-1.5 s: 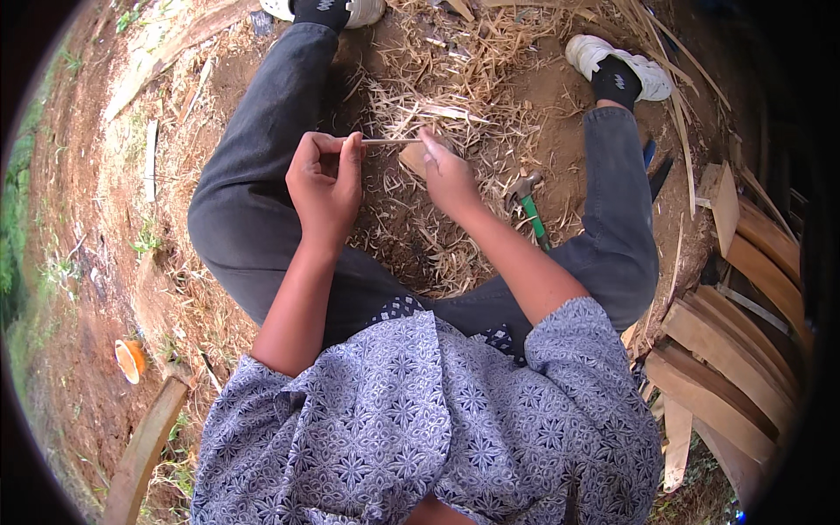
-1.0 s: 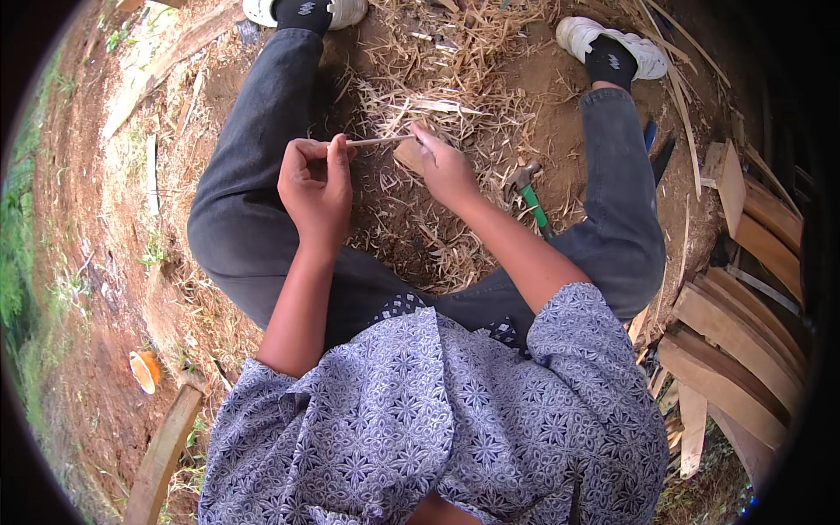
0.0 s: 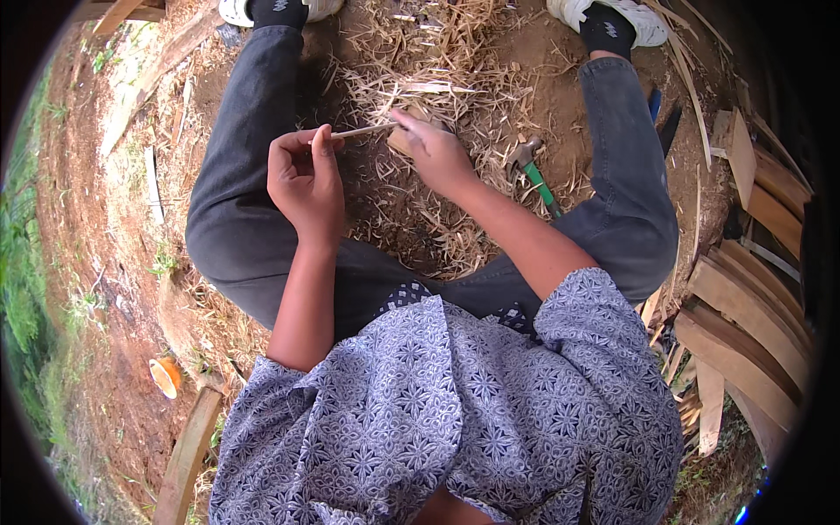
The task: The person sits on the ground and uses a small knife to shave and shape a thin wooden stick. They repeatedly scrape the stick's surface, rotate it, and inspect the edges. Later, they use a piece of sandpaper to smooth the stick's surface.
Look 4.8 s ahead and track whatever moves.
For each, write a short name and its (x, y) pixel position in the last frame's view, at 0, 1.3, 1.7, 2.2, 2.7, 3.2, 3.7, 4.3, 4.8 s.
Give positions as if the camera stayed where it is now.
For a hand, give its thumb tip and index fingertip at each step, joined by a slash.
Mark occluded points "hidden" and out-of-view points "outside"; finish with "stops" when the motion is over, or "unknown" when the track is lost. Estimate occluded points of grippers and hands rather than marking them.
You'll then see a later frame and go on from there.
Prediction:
thin wooden stick: (360, 131) (359, 136) (362, 138) (421, 198) (437, 210) (448, 220) (449, 210) (457, 175) (468, 206)
piece of sandpaper: (411, 135) (406, 131) (418, 141) (428, 239) (466, 239) (544, 211) (482, 163) (475, 163) (479, 172)
left hand: (325, 131)/(315, 137) (329, 138)/(319, 154) (320, 130)/(312, 146) (324, 104)/(347, 98) (437, 223)/(470, 204) (442, 229)/(479, 207) (438, 228)/(473, 217) (435, 210)/(456, 199) (447, 238)/(471, 239)
right hand: (412, 140)/(400, 115) (409, 142)/(395, 116) (415, 140)/(403, 127) (452, 233)/(442, 208) (500, 233)/(490, 215) (577, 218)/(569, 188) (500, 173)/(492, 142) (494, 142)/(473, 156) (493, 179)/(478, 163)

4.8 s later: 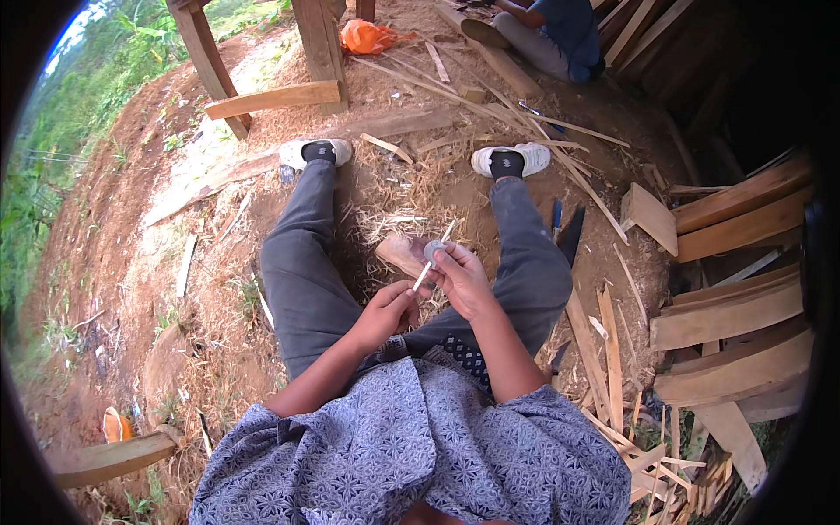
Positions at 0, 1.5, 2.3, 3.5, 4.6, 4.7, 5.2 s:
thin wooden stick: (425, 272) (425, 280) (430, 280) (415, 260) (407, 246) (411, 243) (414, 237)
piece of sandpaper: (430, 251) (439, 244) (461, 222) (423, 221) (402, 226) (409, 215) (407, 218)
left hand: (413, 292)/(429, 296) (400, 302)/(413, 323) (403, 306)/(396, 333) (401, 282)/(396, 305) (402, 274)/(401, 300) (404, 272)/(405, 298) (406, 274)/(403, 291)
right hand: (438, 251)/(430, 247) (449, 244)/(438, 242) (467, 221)/(448, 223) (433, 214)/(419, 218) (420, 212)/(402, 212) (424, 200)/(406, 200) (427, 202)/(412, 203)

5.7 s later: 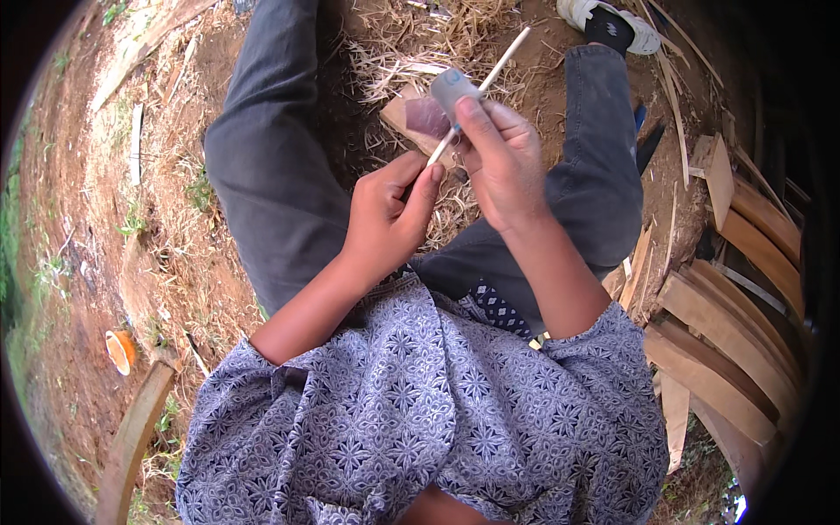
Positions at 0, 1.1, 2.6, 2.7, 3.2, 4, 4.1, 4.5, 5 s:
thin wooden stick: (461, 121) (492, 143) (503, 154) (485, 114) (492, 112) (483, 134) (482, 134) (510, 157) (494, 155)
piece of sandpaper: (445, 101) (547, 45) (567, 50) (445, 116) (457, 108) (507, 82) (506, 82) (585, 57) (558, 69)
left hand: (443, 177)/(432, 198) (450, 186)/(438, 227) (455, 196)/(437, 235) (444, 175)/(431, 217) (447, 176)/(432, 213) (435, 183)/(416, 218) (435, 185)/(416, 218) (448, 215)/(425, 241) (438, 212)/(421, 238)
right hand: (504, 76)/(478, 69) (538, 72)/(511, 54) (561, 73)/(532, 63) (511, 100)/(485, 89) (516, 100)/(491, 95) (528, 92)/(503, 74) (527, 88)/(497, 71) (604, 55)/(550, 40) (592, 71)/(544, 55)

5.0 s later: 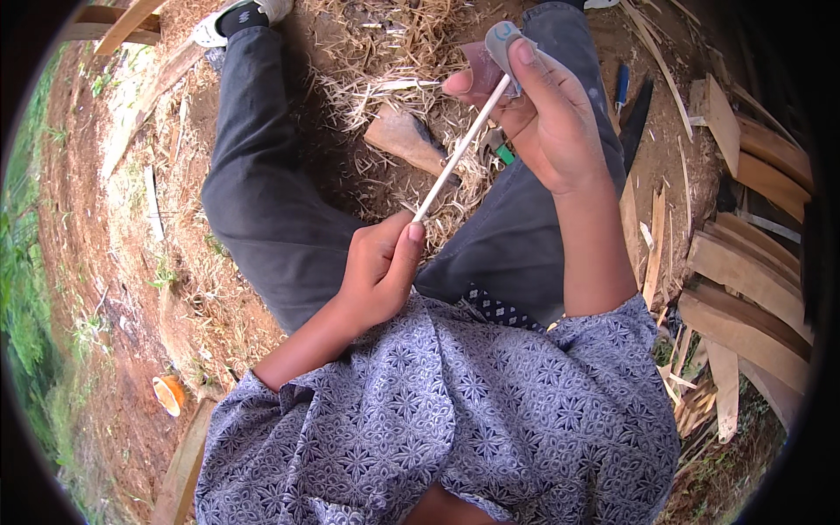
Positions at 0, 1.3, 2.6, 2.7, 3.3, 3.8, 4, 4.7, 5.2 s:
thin wooden stick: (454, 160) (449, 158) (439, 146) (444, 141) (430, 126) (438, 84) (425, 149) (464, 134) (433, 82)
piece of sandpaper: (496, 56) (468, 52) (449, 64) (470, 36) (425, 69) (417, 112) (422, 88) (473, 35) (409, 127)
left hand: (417, 225)/(410, 251) (418, 214)/(422, 262) (428, 203)/(420, 236) (430, 202)/(421, 234) (430, 182)/(427, 211) (418, 181)/(431, 220) (420, 184)/(438, 226) (446, 202)/(454, 245) (426, 172)/(446, 210)
right hand: (531, 47)/(479, 47) (499, 30)/(448, 76) (480, 47)/(431, 64) (488, 35)/(440, 51) (470, 38)/(428, 68) (443, 75)/(402, 123) (456, 47)/(403, 86) (482, 18)/(434, 48) (438, 82)/(396, 128)

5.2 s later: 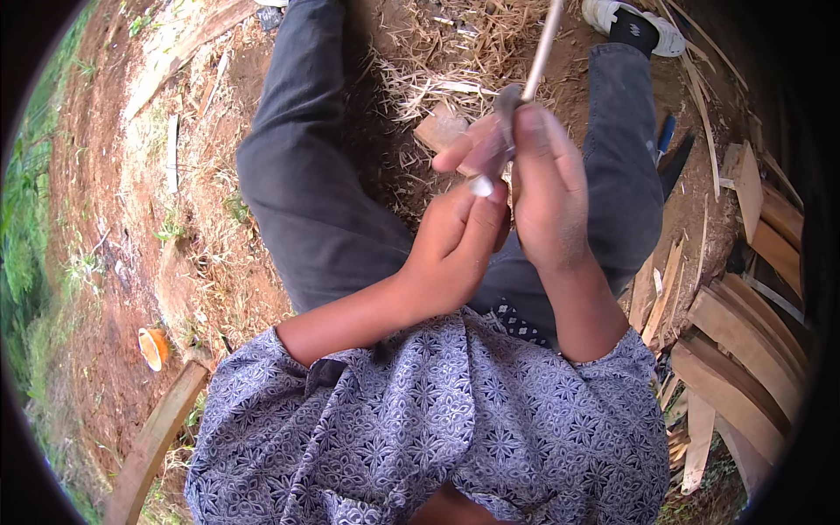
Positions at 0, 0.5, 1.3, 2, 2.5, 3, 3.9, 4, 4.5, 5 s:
thin wooden stick: (525, 100) (557, 103) (535, 101) (564, 166) (495, 169) (491, 122) (479, 137) (507, 170) (425, 176) (445, 164)
piece of sandpaper: (495, 138) (535, 127) (512, 120) (641, 44) (557, 77) (488, 107) (466, 108) (512, 59) (412, 148) (437, 123)
left hand: (496, 186)/(502, 226) (516, 191)/(513, 218) (518, 190)/(512, 217) (520, 212)/(500, 274) (453, 223)/(454, 249) (461, 182)/(457, 241) (466, 197)/(463, 252) (492, 238)/(481, 286) (429, 214)/(430, 252) (437, 203)/(439, 247)
right hand: (536, 103)/(479, 135) (562, 102)/(518, 125) (545, 87)/(511, 105) (660, 33)/(615, 44) (566, 71)/(531, 86) (505, 79)/(473, 126) (489, 78)/(454, 115) (536, 33)/(497, 52) (422, 129)/(405, 153) (447, 114)/(426, 138)

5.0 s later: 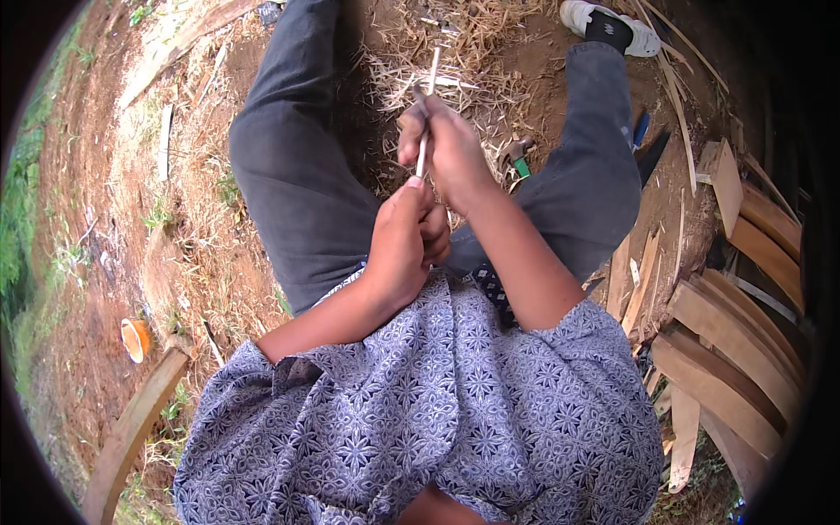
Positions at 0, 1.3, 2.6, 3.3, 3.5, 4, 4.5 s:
thin wooden stick: (424, 142) (460, 107) (414, 93) (449, 145) (445, 147) (410, 151) (410, 156)
piece of sandpaper: (419, 108) (470, 30) (508, 102) (496, 159) (504, 177) (486, 169) (498, 174)
left hand: (416, 176)/(417, 215) (447, 153)/(437, 200) (397, 150)/(392, 191) (405, 201)/(408, 228) (397, 203)/(403, 225) (357, 191)/(365, 189) (354, 191)/(353, 190)
right hand: (428, 100)/(408, 121) (484, 16)/(451, 28) (579, 106)/(496, 72) (514, 121)/(493, 91) (513, 103)/(489, 88) (506, 86)/(479, 94) (518, 95)/(497, 98)

